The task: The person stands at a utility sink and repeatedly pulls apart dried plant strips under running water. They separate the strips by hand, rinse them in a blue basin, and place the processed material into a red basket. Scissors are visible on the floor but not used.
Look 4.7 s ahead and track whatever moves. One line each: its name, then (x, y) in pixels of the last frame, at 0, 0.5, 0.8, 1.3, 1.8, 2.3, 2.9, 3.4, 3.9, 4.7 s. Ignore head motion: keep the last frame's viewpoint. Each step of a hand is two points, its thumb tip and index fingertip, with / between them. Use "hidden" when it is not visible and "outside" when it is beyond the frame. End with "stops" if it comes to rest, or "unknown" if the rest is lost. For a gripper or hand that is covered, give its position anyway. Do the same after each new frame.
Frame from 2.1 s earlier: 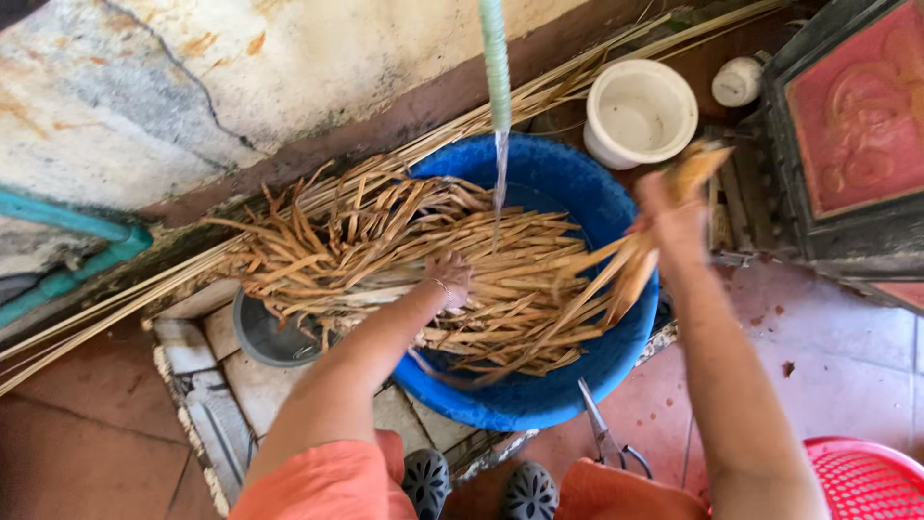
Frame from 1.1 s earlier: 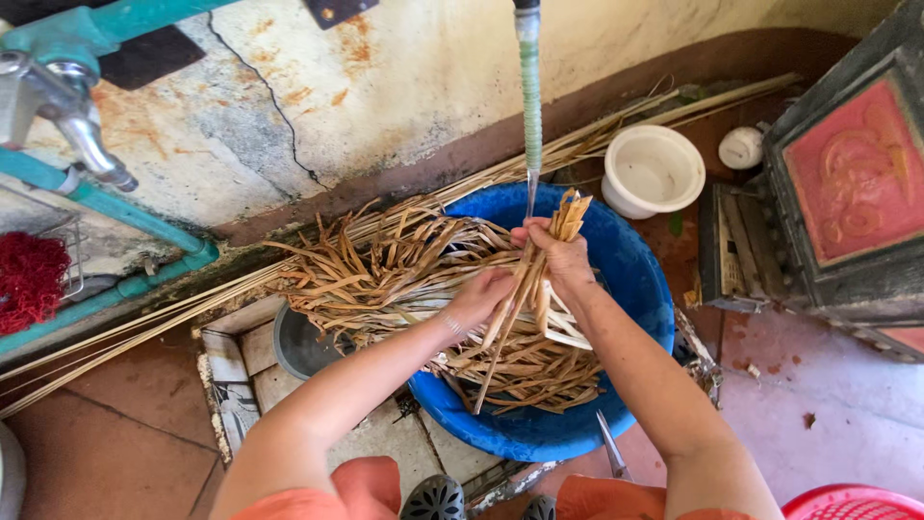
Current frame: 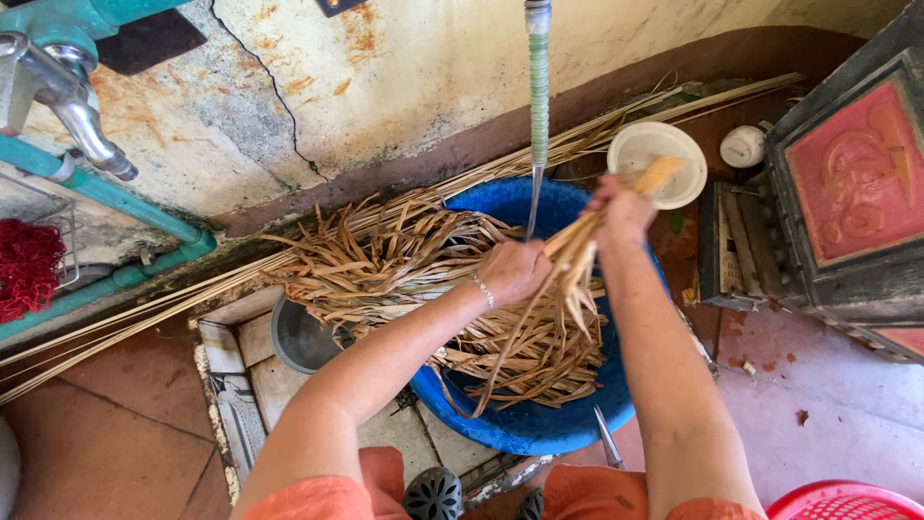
thick bundle of dried plant strips: (575, 248) (649, 268) (676, 297) (687, 322) (664, 326) (619, 331) (560, 272) (535, 257) (590, 254) (689, 334)
left hand: (543, 256)/(539, 270) (540, 313)/(537, 313) (518, 353)/(515, 353) (450, 378)/(450, 373) (487, 336)/(505, 313) (495, 288)/(493, 291) (499, 318)/(495, 282) (534, 200)/(529, 213) (534, 275)/(529, 294) (461, 381)/(458, 379)
right hand: (618, 174)/(614, 177) (699, 203)/(697, 205) (757, 223)/(756, 221) (827, 257)/(823, 247) (654, 246)/(662, 251) (585, 269)/(582, 284) (547, 208)/(551, 204) (536, 191)/(527, 194) (646, 179)/(640, 182) (865, 255)/(855, 261)

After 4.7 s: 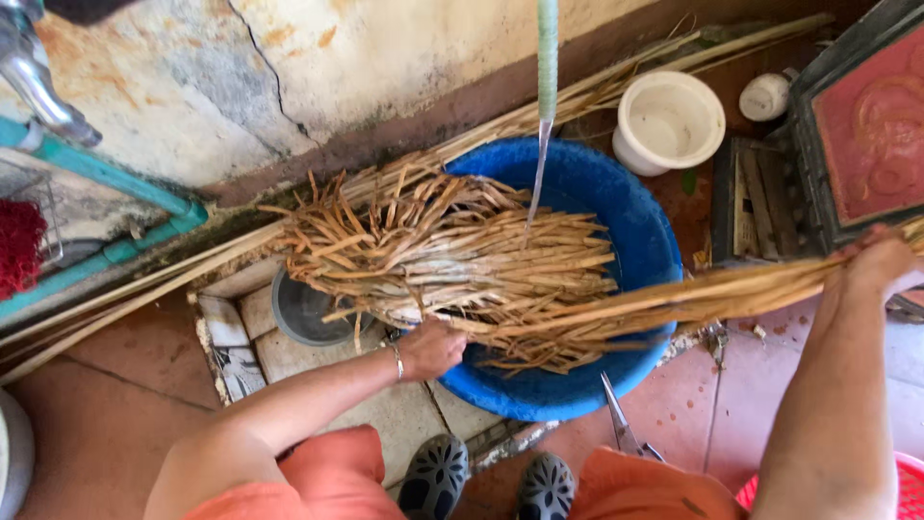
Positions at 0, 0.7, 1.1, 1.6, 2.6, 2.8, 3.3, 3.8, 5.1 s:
thick bundle of dried plant strips: (700, 296) (705, 268) (614, 268) (562, 246) (637, 224) (703, 245) (711, 266) (649, 293) (541, 231)
left hand: (466, 348)/(463, 345) (462, 294)/(460, 290) (496, 224)/(494, 223) (519, 221)/(515, 218) (546, 261)/(541, 268) (526, 310)/(521, 311) (465, 281)/(470, 273) (480, 282)/(473, 278) (484, 339)/(474, 336)
right hand: (892, 209)/(880, 216) (746, 175)/(743, 185) (584, 198)/(581, 202) (552, 177)/(542, 184) (729, 135)/(721, 137) (813, 176)/(804, 166) (740, 186)/(740, 188) (613, 234)/(620, 233) (530, 169)/(525, 169)

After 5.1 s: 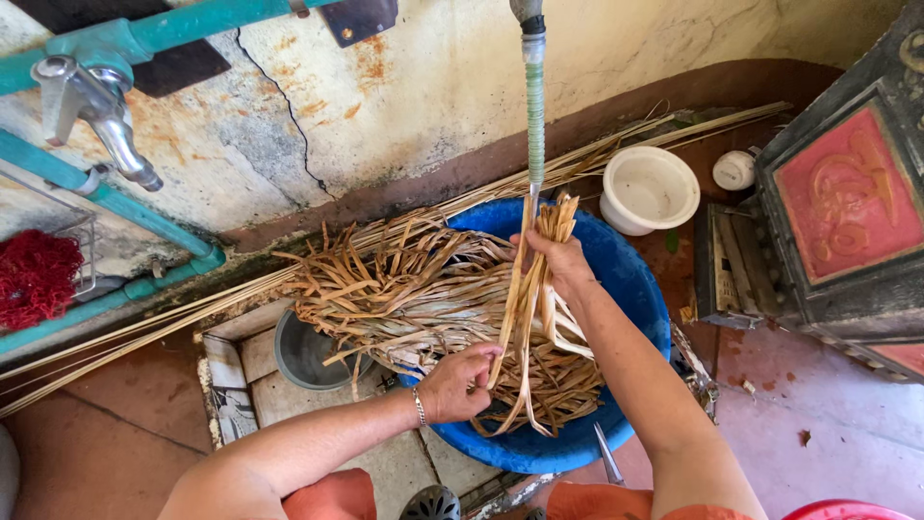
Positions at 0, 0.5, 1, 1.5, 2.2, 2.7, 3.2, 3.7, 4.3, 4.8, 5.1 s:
thick bundle of dried plant strips: (537, 286) (532, 283) (535, 287) (588, 266) (686, 307) (554, 252) (566, 242) (626, 225) (717, 243) (719, 319) (758, 398)
left hand: (481, 389)/(472, 386) (500, 270)/(490, 256) (530, 234)/(536, 235) (553, 276)/(554, 295) (475, 369)/(471, 370) (550, 299)/(519, 224) (565, 305)/(562, 275) (527, 294)/(525, 273) (539, 236)/(533, 217) (523, 304)/(522, 285) (518, 313)/(522, 292)
right hand: (527, 230)/(522, 230) (525, 230)/(529, 220) (537, 216)/(532, 220) (615, 198)/(616, 200) (783, 247)/(785, 245) (584, 196)/(578, 201) (641, 182)/(623, 189) (773, 168)/(746, 172) (907, 213)/(872, 225) (875, 307)/(841, 315) outside

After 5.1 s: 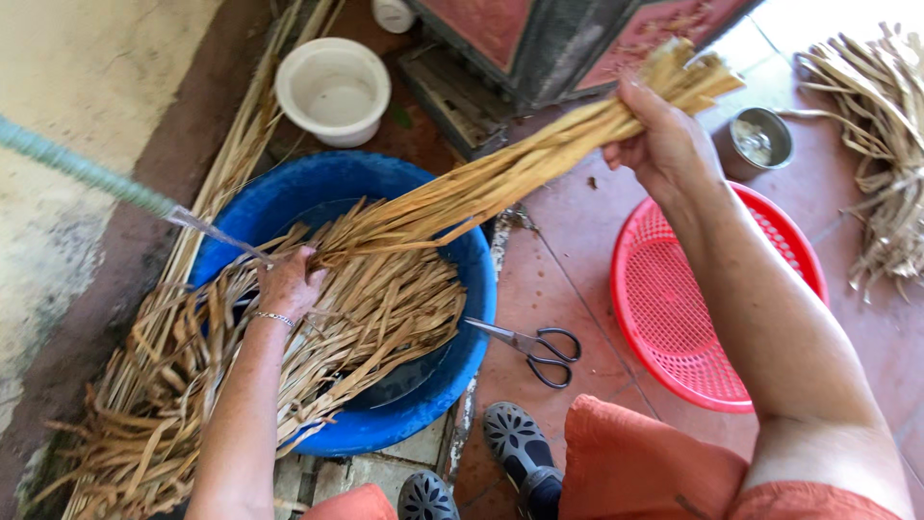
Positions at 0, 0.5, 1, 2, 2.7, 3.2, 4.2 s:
thick bundle of dried plant strips: (505, 173) (764, 230) (724, 290) (621, 213) stops
thin bundle of dried plant strips: hidden hidden hidden hidden (300, 218) (265, 130) (385, 191)
left hand: (326, 270)/(313, 250) (514, 224)/(512, 163) (403, 269)/(401, 240) (323, 318)/(324, 312) (275, 255)/(273, 262) (262, 207)/(268, 211) (381, 206)/(395, 226)
right hand: (632, 77)/(615, 99) outside (782, 401)/(771, 423) (573, 415)/(586, 418) (535, 321)/(536, 318) (283, 28)/(265, 38) (375, 100)/(369, 111)

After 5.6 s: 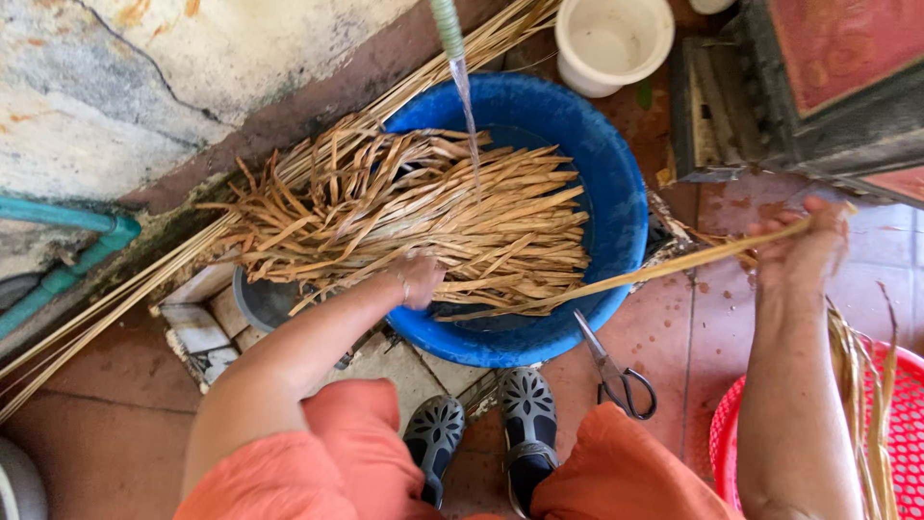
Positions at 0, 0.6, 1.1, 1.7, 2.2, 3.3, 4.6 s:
thin bundle of dried plant strips: (657, 270) (591, 296) (559, 228) (530, 240) (612, 231) (671, 258) (546, 252)
left hand: (428, 289)/(434, 283) (456, 211)/(462, 206) (488, 267)/(495, 261) (539, 194)/(542, 205) (545, 258)/(537, 275) (458, 279)/(470, 271) (505, 261)/(501, 241)
right hand: (840, 205)/(814, 204) (575, 223)/(564, 226) (609, 149)/(599, 136) (558, 162)/(543, 162) (719, 142)/(706, 144) (782, 194)/(758, 190) (539, 191)/(534, 181)

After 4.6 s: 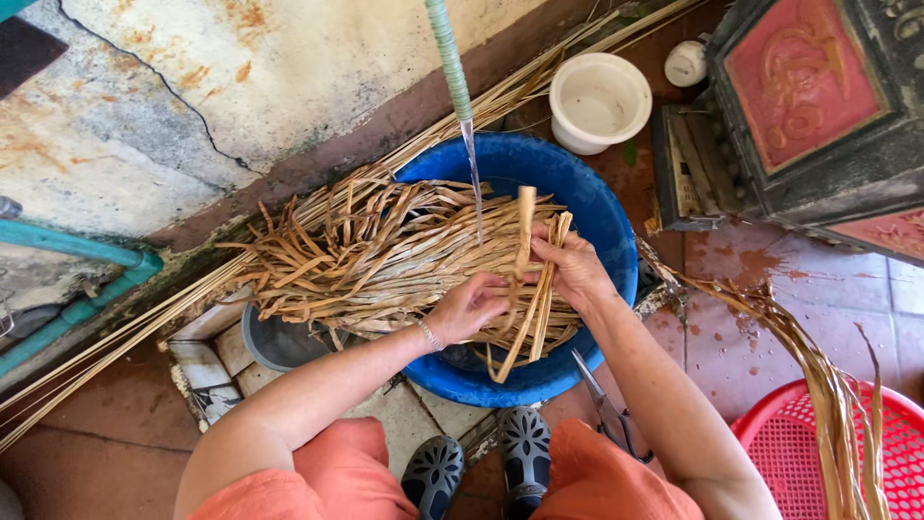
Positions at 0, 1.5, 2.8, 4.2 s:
thin bundle of dried plant strips: (543, 296) (632, 286) (528, 272) (632, 307)
left hand: (504, 304)/(500, 286) (469, 255)/(494, 243) (517, 229)/(521, 242) (483, 351)/(474, 350)
right hand: (536, 240)/(531, 231) (661, 223)/(677, 211) (529, 197)/(518, 199) (841, 267)/(826, 259)

